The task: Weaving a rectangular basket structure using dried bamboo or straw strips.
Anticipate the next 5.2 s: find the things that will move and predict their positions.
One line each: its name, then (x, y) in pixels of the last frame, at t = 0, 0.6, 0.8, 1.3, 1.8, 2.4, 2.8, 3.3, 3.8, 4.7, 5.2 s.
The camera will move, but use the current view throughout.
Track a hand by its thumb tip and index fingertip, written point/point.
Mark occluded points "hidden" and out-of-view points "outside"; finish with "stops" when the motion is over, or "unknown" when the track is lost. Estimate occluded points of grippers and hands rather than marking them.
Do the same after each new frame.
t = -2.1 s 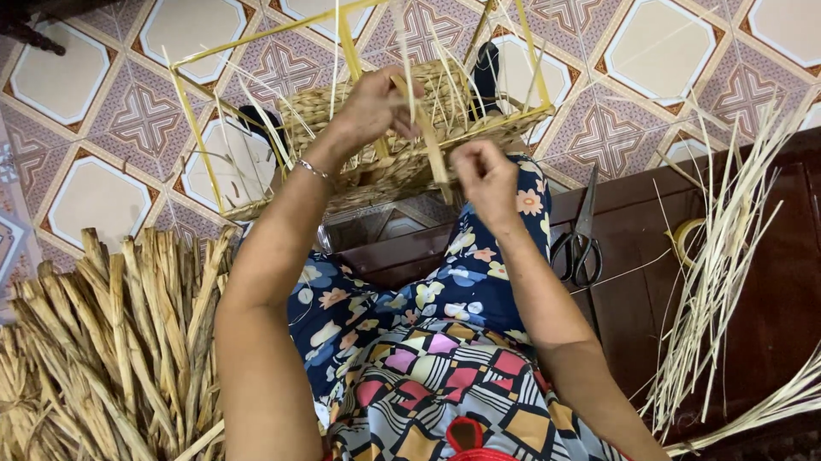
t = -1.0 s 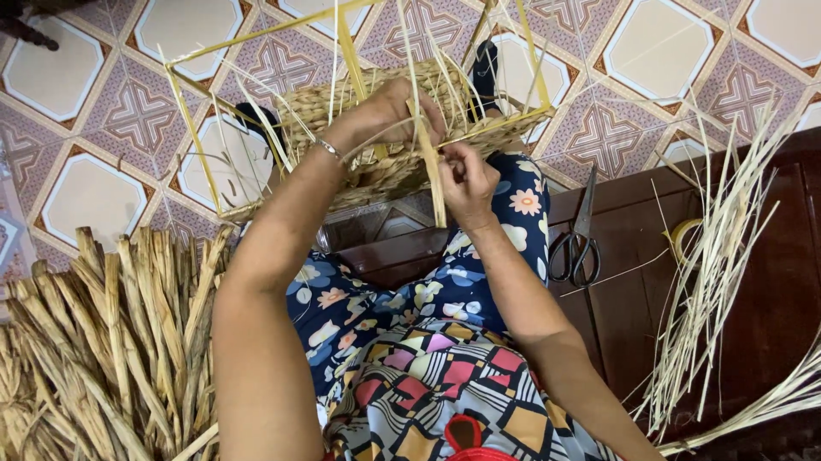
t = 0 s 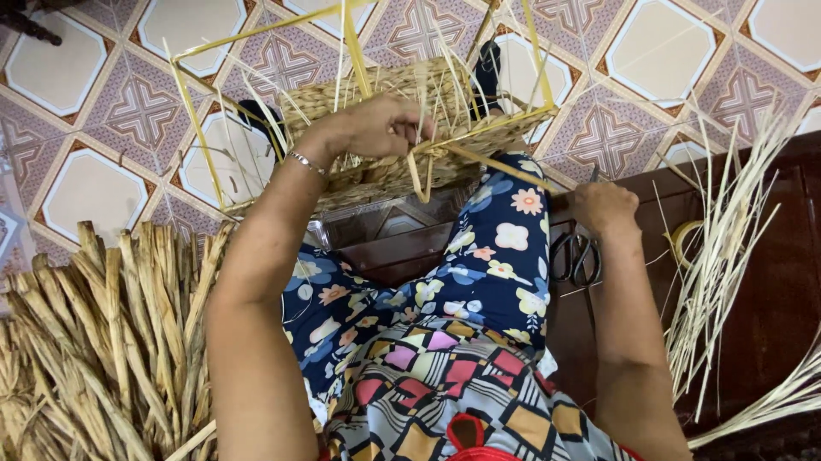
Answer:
flat dried straw strip: (498, 166) (517, 201) (525, 187) (530, 186) (518, 168) (516, 161) (521, 172) (525, 182) (527, 206) (474, 181) (419, 98)
left hand: (408, 151)/(432, 140) (422, 132)/(426, 132) (420, 144)/(429, 134) (432, 134)/(433, 137) (436, 165)/(437, 128) (434, 135)/(428, 145) (429, 139)/(428, 139) (429, 149)/(428, 142) (407, 128)/(425, 114) (426, 105)/(425, 86) (431, 120)/(423, 108)
right hand: (575, 195)/(578, 196) (459, 160)/(468, 163) (472, 156)/(485, 158) (480, 159)/(492, 161) (491, 167)/(504, 147) (475, 136)/(482, 143) (469, 150)/(476, 156) (454, 169)/(458, 172) (556, 214)/(537, 206) (486, 180)/(500, 220) (447, 153)/(447, 150)

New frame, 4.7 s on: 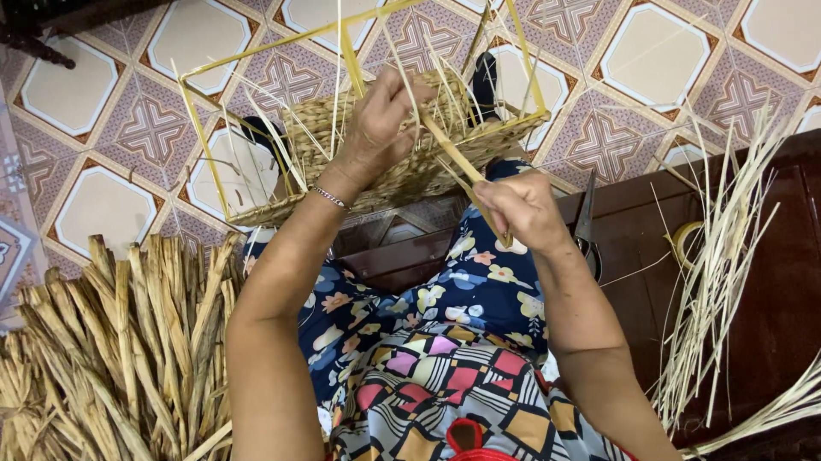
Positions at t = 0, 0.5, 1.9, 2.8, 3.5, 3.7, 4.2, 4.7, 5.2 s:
flat dried straw strip: (477, 186) (423, 105) (511, 180) (551, 206) (547, 171) (616, 156) (472, 178) (424, 94) (427, 82)
left hand: (430, 111)/(428, 92) (435, 126)/(427, 114) (431, 140)/(444, 138) (432, 154)/(435, 146) (432, 149)/(431, 149) (417, 148)/(433, 127) (423, 121)/(414, 94) (435, 105)/(434, 99) (448, 127)/(441, 111)
right hand: (489, 185)/(504, 225) (451, 159)/(451, 155) (558, 205)/(565, 203) (488, 176)/(495, 177) (574, 192)/(569, 182) (623, 177)/(627, 161) (484, 179)/(487, 200) (460, 151)/(461, 155) (454, 145)/(467, 151)

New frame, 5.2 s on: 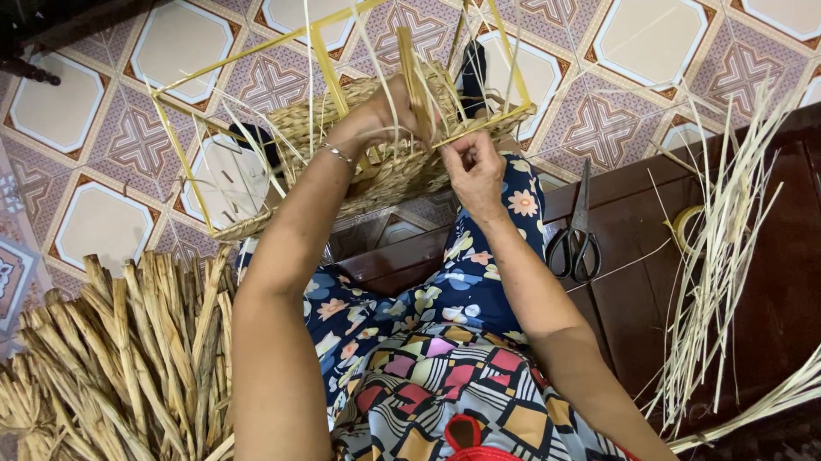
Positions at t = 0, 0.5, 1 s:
flat dried straw strip: (413, 83) (403, 101) (488, 173)
left hand: (438, 127)/(430, 111) (428, 137)/(424, 130) (431, 133)/(435, 135)
right hand: (444, 145)/(457, 150) (442, 152)/(454, 145) (537, 208)/(546, 208)

